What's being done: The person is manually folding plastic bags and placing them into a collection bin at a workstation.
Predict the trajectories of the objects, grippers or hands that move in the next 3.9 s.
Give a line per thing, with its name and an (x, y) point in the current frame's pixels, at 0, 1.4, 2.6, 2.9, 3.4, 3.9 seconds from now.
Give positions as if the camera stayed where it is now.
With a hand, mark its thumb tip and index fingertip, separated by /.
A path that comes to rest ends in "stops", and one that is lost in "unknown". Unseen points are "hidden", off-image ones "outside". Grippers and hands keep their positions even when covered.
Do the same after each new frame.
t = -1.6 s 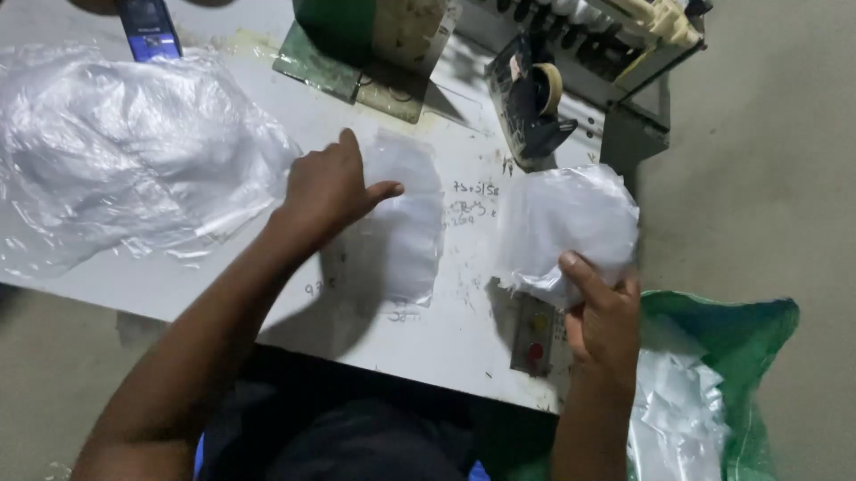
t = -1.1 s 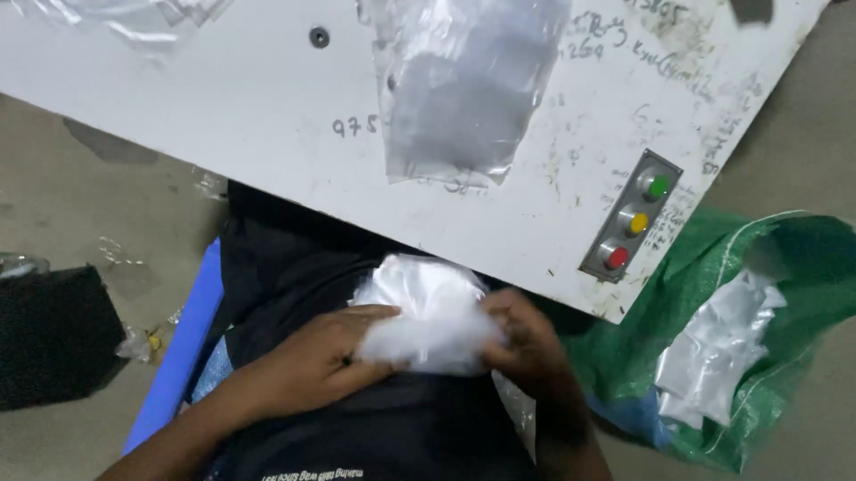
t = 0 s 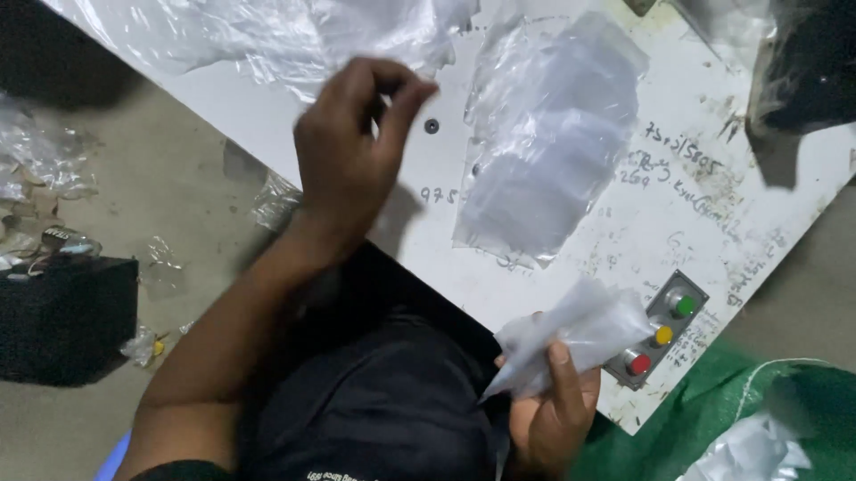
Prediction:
stack of clear plastic bags: (575, 337) (565, 326) (480, 325) (591, 282) (634, 280) (626, 274)
single clear plastic bag: hidden (418, 124) (449, 249) (568, 218) (635, 278) (628, 269)
left hand: (429, 87)/(415, 91) (426, 183)/(419, 185) (503, 278)/(491, 279) (594, 267)/(589, 260) (608, 303)/(646, 267) (638, 258)/(650, 231)
right hand: (559, 348)/(570, 312) (558, 332)/(599, 300) (473, 347)/(464, 306) (586, 331)/(578, 289) (631, 315)/(650, 306) (553, 340)/(603, 300)

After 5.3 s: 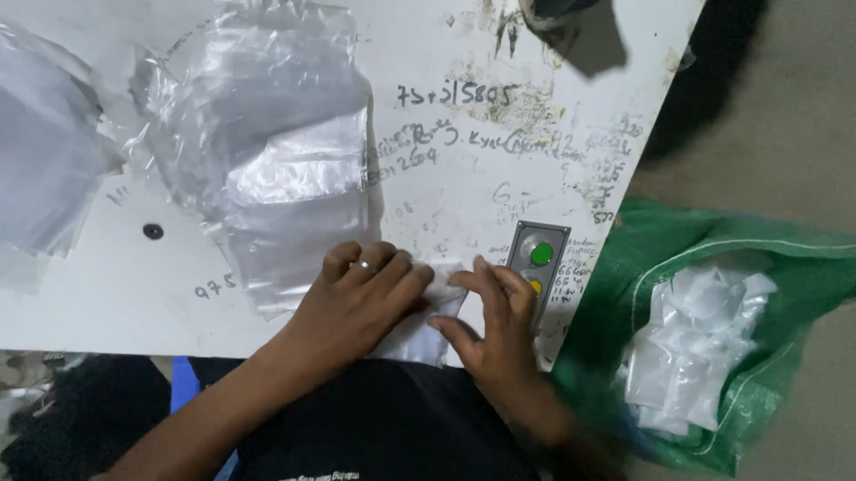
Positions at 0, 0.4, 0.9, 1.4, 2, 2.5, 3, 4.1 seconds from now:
stack of clear plastic bags: (428, 318) (414, 323) (422, 323) (428, 238) (443, 241) (527, 264) (514, 218) (514, 218)
stack of clear plastic bags: (284, 160) (284, 160) (284, 160) (284, 160) (284, 160) (284, 160) (298, 158) (324, 411)
single clear plastic bag: (428, 318) (414, 323) (422, 323) (428, 238) (443, 241) (527, 264) (514, 218) (514, 218)
left hand: (420, 296)/(421, 279) (404, 284)/(396, 270) (410, 325)/(409, 317) (427, 309)/(430, 309) (471, 317)/(464, 322) (390, 307)/(382, 286) (269, 187)/(130, 135) (295, 468)/(277, 342)
right hand: (437, 322)/(473, 267) (432, 309)/(433, 288) (498, 261)/(509, 233) outside (492, 285)/(488, 315) (528, 296)/(560, 294) (309, 336)/(285, 276) (347, 406)/(356, 422)

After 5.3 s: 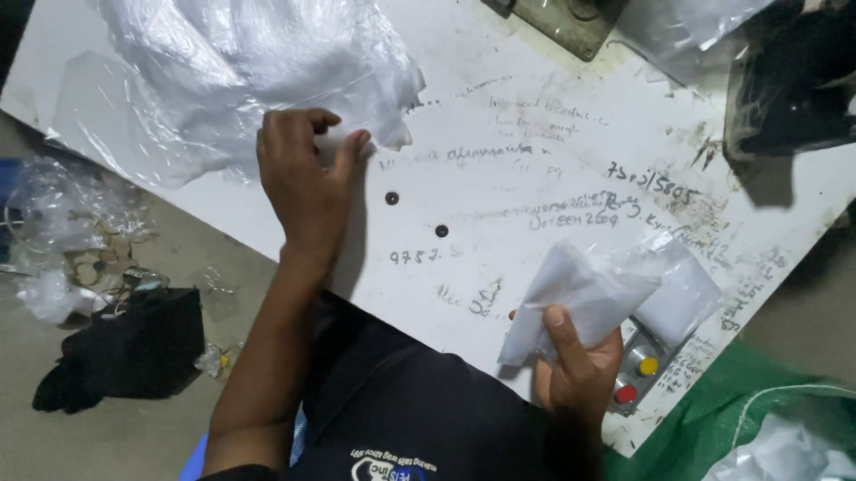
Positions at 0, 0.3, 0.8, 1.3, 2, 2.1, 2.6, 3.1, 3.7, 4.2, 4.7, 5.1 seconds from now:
stack of clear plastic bags: (575, 297) (562, 306) (547, 303) (552, 308) (523, 279) (524, 287) (533, 235) (519, 257) (483, 275) (476, 319) (481, 321) (518, 260)
single clear plastic bag: hidden (371, 119) (395, 158) (529, 272) (511, 247) (519, 275) (538, 235) (522, 257) (484, 275) (478, 319) (483, 321) (524, 262)
left hand: (361, 131)/(331, 126) (374, 137)/(336, 137) (423, 192)/(407, 192) (507, 234)/(500, 252) (557, 330)/(546, 319) (582, 359)/(569, 344) (534, 281)/(553, 233) (514, 257)/(516, 241) (480, 266)/(473, 260) (471, 290)/(469, 286) (484, 294)/(471, 289) (510, 305)/(510, 300)
right hand: (552, 309)/(580, 271) (543, 312)/(581, 274) (531, 317)/(544, 293) (547, 301)/(569, 287) (524, 326)/(506, 330) (515, 333)/(509, 339) (546, 266)/(564, 258) (475, 342)/(492, 297) (469, 338)/(474, 308) (506, 306)/(503, 302) (505, 292)/(505, 287) outside

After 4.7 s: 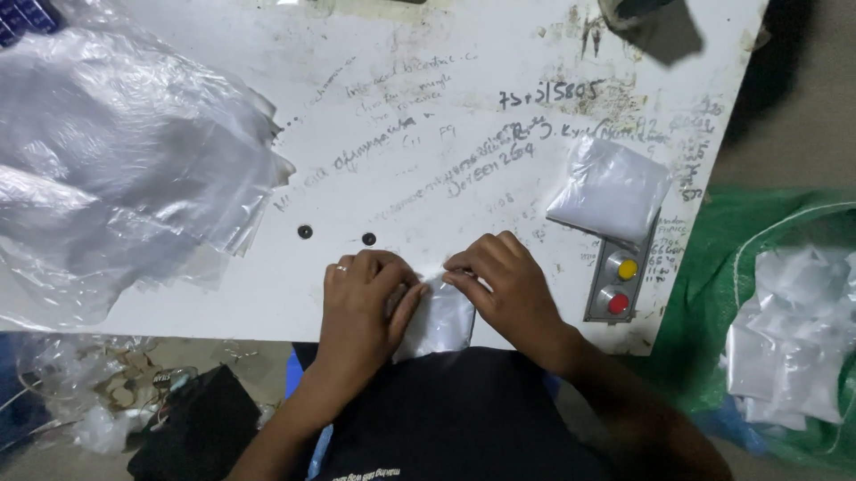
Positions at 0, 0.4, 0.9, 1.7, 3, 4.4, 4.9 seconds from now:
stack of clear plastic bags: (609, 188) (609, 188) (609, 188) (609, 188) (725, 229) hidden hidden
stack of clear plastic bags: (436, 310) (417, 258) (433, 252) (475, 265) (778, 199) hidden hidden
single clear plastic bag: (609, 188) (609, 188) (609, 188) (609, 188) (725, 229) hidden hidden
single clear plastic bag: (436, 310) (417, 258) (433, 252) (475, 265) (778, 199) hidden hidden
left hand: (425, 285)/(412, 286) (425, 304)/(418, 302) (452, 294)/(443, 296) (467, 260)/(459, 254) (470, 281)/(470, 268) (421, 84)/(421, 93) (432, 101)/(425, 98)
right hand: (446, 273)/(444, 267) outside (703, 11)/(711, 37) (492, 274)/(501, 281) (729, 220)/(773, 206) (436, 167)/(428, 149) (430, 163)/(429, 144)

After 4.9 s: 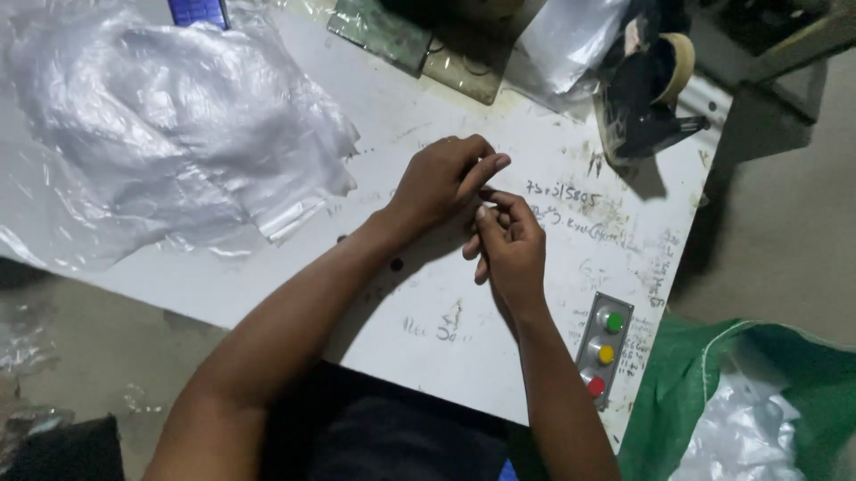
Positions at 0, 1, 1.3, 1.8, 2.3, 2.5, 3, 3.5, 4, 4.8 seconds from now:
stack of clear plastic bags: (568, 47) (579, 25) (593, 9) (606, 238) (532, 374) (454, 457) (478, 408) (536, 393) (541, 402) (510, 400)
stack of clear plastic bags: hidden outside outside (472, 135) (456, 235) stops
left hand: (504, 162)/(490, 164) outside outside (463, 115)/(453, 80) (484, 371)/(468, 308) outside (404, 456)/(392, 413) outside/(474, 477) (304, 178)/(287, 188) (324, 260)/(310, 270)
right hand: (482, 211)/(481, 199) (635, 3)/(587, 25) (588, 3)/(605, 6) (627, 251)/(644, 240) (556, 450)/(561, 449) outside/(470, 453) (487, 438)/(493, 412) (499, 420)/(493, 392) (520, 417)/(535, 388) (487, 414)/(515, 382)

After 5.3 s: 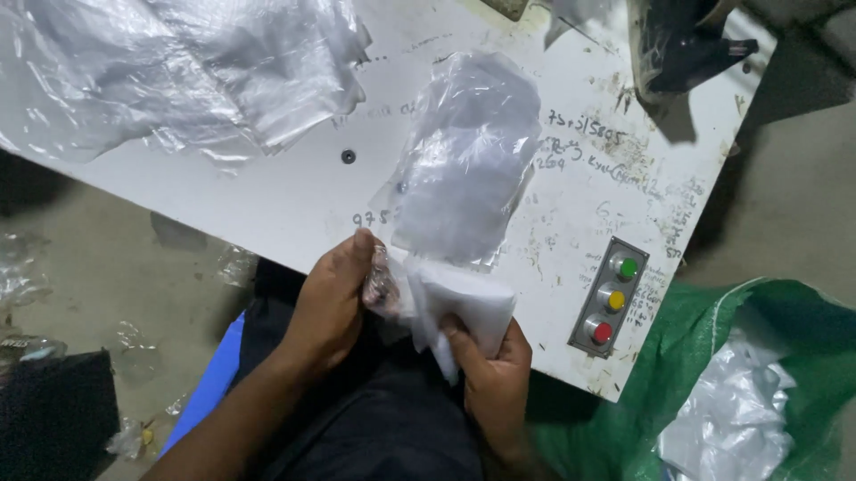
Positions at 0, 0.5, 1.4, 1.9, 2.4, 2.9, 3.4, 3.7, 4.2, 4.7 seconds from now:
stack of clear plastic bags: (461, 310) (454, 305) (512, 269) (530, 267) (513, 289) (517, 289) (568, 284) (626, 184) (595, 185) (602, 209)
single clear plastic bag: (392, 283) (409, 276) (505, 265) (530, 267) (513, 289) (517, 289) (568, 284) (626, 184) (595, 185) (602, 209)
left hand: (363, 228)/(386, 268) (458, 319)/(450, 308) (512, 318)/(522, 265) (514, 254)/(526, 251) (513, 263)/(512, 249) (524, 262)/(506, 258) (553, 276)/(547, 269) (631, 214)/(622, 223) (623, 222)/(603, 233) (624, 228)/(609, 236)
right hand: (448, 320)/(464, 300) (456, 325)/(460, 287) (518, 294)/(537, 279) (514, 315)/(553, 274) (524, 286)/(523, 264) (532, 272)/(531, 268) (599, 249)/(592, 243) outside/(772, 19) (700, 106)/(708, 140) (619, 241)/(612, 264)

